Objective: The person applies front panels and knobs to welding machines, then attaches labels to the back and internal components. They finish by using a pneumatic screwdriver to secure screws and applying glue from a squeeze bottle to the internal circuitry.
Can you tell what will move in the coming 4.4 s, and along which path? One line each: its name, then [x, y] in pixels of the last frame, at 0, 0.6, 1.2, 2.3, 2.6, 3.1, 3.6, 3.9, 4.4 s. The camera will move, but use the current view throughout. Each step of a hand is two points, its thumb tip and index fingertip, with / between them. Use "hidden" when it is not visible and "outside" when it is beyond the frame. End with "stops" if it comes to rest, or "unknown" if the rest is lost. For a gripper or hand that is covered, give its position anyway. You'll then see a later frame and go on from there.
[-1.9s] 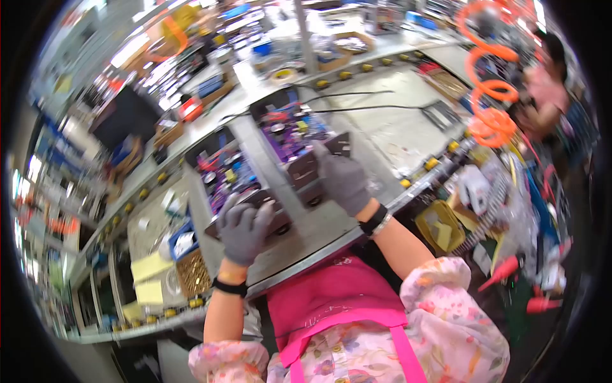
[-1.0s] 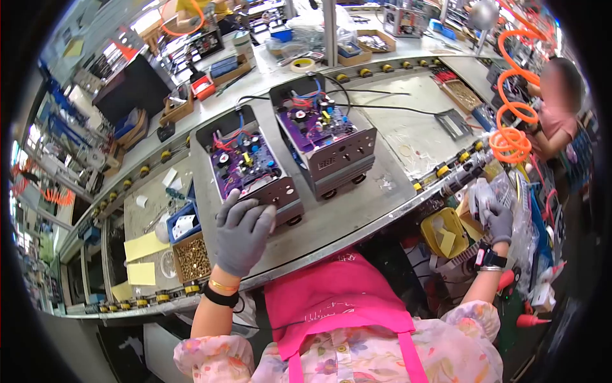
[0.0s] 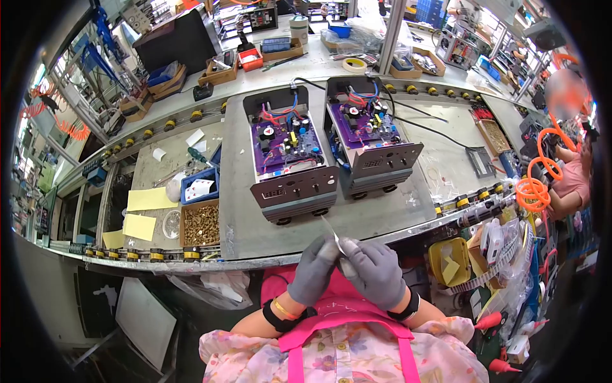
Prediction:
white and red front panel sticker: [334, 237] [321, 238] [311, 243] [298, 230] [299, 224] [297, 192] stops
white sticker backing paper: hidden hidden hidden [266, 247] [266, 237] [267, 224] stops
left hand: [333, 242]/[345, 243] [325, 257]/[334, 251] [307, 270]/[312, 267] [295, 267]/[292, 263] [263, 253]/[266, 251] [262, 207]/[262, 206] stops
right hand: [346, 261]/[344, 239] [337, 265]/[336, 245] [327, 276]/[327, 259] [338, 238]/[332, 219] [337, 221]/[330, 219] [335, 194]/[334, 194] stops

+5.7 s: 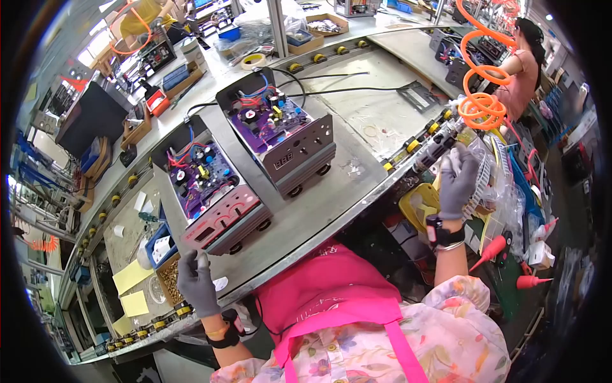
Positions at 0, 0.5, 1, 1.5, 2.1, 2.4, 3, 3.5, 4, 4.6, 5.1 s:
white and red front panel sticker: hidden hidden [477, 162] [298, 242] [288, 238] [291, 237] [291, 240] [281, 239] stops
white sticker backing paper: [219, 283] [235, 286] [254, 286] [310, 310] [317, 300] [316, 298] [317, 292] [313, 306] [316, 304] [316, 305] [320, 302]
left hand: [201, 255]/[196, 251] [221, 266]/[216, 261] [241, 266]/[237, 259] [309, 254]/[316, 251] [295, 246]/[302, 248] [290, 246]/[300, 247] [289, 246]/[296, 248] [287, 246]/[304, 248] [286, 246]/[302, 253] [289, 248]/[300, 249] [293, 250]/[301, 246]
right hand: [449, 158]/[457, 147] [463, 184]/[468, 171] [481, 172]/[484, 166] [321, 255]/[313, 241] [312, 263]/[300, 240] [311, 262]/[298, 240] [319, 263]/[299, 239] [316, 258]/[296, 237] [311, 260]/[293, 236] [313, 256]/[287, 232] [309, 256]/[287, 230]

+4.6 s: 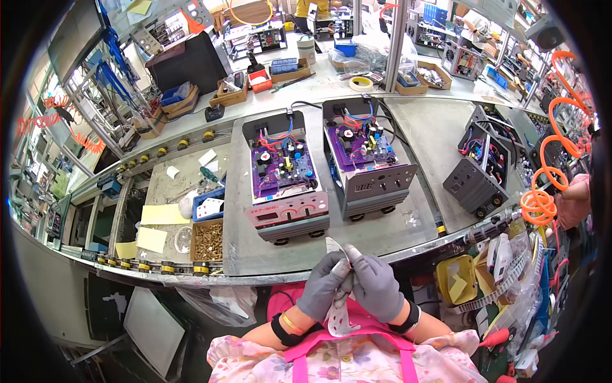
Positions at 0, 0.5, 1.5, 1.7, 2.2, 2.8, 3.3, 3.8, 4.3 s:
white and red front panel sticker: [336, 249] [335, 250] [349, 241] [390, 233] [372, 226] [375, 190] stops
white sticker backing paper: [339, 318] [343, 317] [292, 299] [279, 300] [342, 281] [367, 238] [369, 236] stops
white sticker backing paper: hidden hidden [305, 256] [281, 262] [349, 265] [368, 228] stops
left hand: [343, 261]/[349, 265] [343, 264]/[350, 263] [272, 254]/[279, 250] [263, 246]/[266, 242] [350, 237]/[353, 236] [358, 197]/[356, 199] [357, 195]/[357, 195] stops
right hand: [356, 276]/[349, 246] [353, 274]/[349, 245] [395, 235]/[385, 227] [422, 234]/[417, 227] [403, 237]/[407, 219] [415, 184]/[409, 187] stops

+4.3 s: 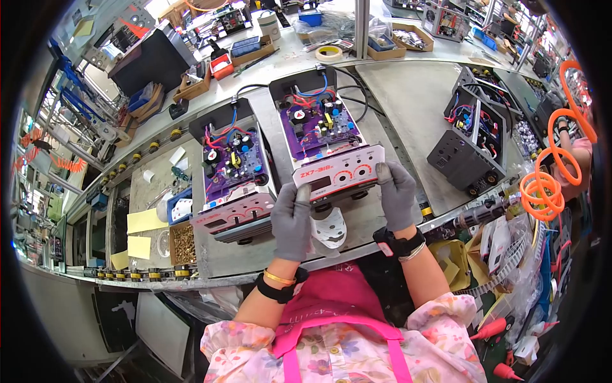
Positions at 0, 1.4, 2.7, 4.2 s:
white sticker backing paper: [329, 235] [316, 239] [210, 338] [214, 307]
white sticker backing paper: [330, 225] [319, 229] [210, 328] [206, 305]
left hand: [305, 188]/[308, 189] [308, 184]/[297, 195] [196, 288]/[207, 285] [229, 327]/[215, 307]
right hand: [379, 166]/[376, 166] [374, 168]/[377, 168] [513, 237]/[507, 232] [514, 236]/[516, 225]

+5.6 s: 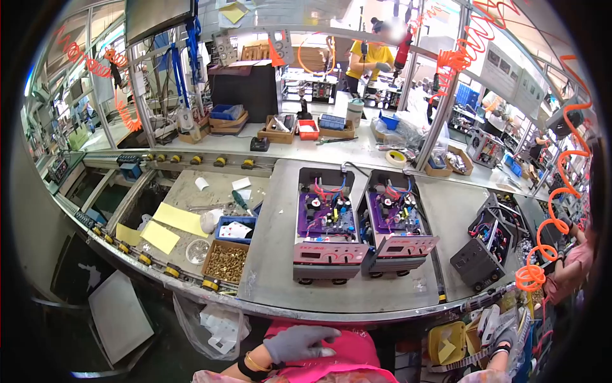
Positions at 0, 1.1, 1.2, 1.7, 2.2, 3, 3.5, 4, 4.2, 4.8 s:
black and orange knob: hidden hidden hidden [377, 297] [387, 296] [427, 256] [427, 256] [421, 256] stops
left hand: [332, 355]/[337, 334] [372, 296]/[394, 308] [348, 292]/[374, 300] [354, 295]/[368, 299] [366, 299]/[371, 306] [371, 289]/[369, 281] [365, 288]/[365, 281] [371, 289]/[363, 273] [372, 289]/[363, 270] [374, 284]/[363, 264]
right hand: [497, 339]/[499, 337] [375, 322]/[378, 313] [349, 320]/[354, 310] [371, 303]/[378, 287] [380, 301]/[385, 287] [421, 258]/[426, 248] [423, 258]/[426, 248] [417, 259]/[422, 248] stops

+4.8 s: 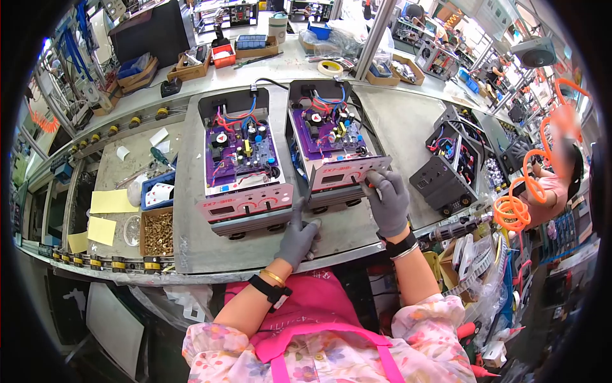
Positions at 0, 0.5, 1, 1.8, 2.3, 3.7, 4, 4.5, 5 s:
black and orange knob: hidden hidden [324, 240] [350, 214] [355, 186] stops
black and orange knob: hidden [311, 252] [310, 251] hidden hidden [281, 252] [270, 262] [269, 213] [266, 215]
left hand: [318, 224]/[302, 200] [310, 226]/[311, 221] [297, 224]/[324, 244] [302, 233]/[311, 231] [325, 218]/[303, 189] [274, 252]/[280, 239] [270, 260]/[267, 242] [225, 246]/[215, 233] [222, 233]/[217, 217]
right hand: [366, 183]/[371, 176] [364, 194]/[374, 179] [323, 249]/[319, 225] [346, 218]/[350, 200] [351, 192]/[356, 177] [281, 260]/[270, 239] [275, 273]/[260, 253] [268, 222]/[261, 207] [260, 220]/[257, 205]

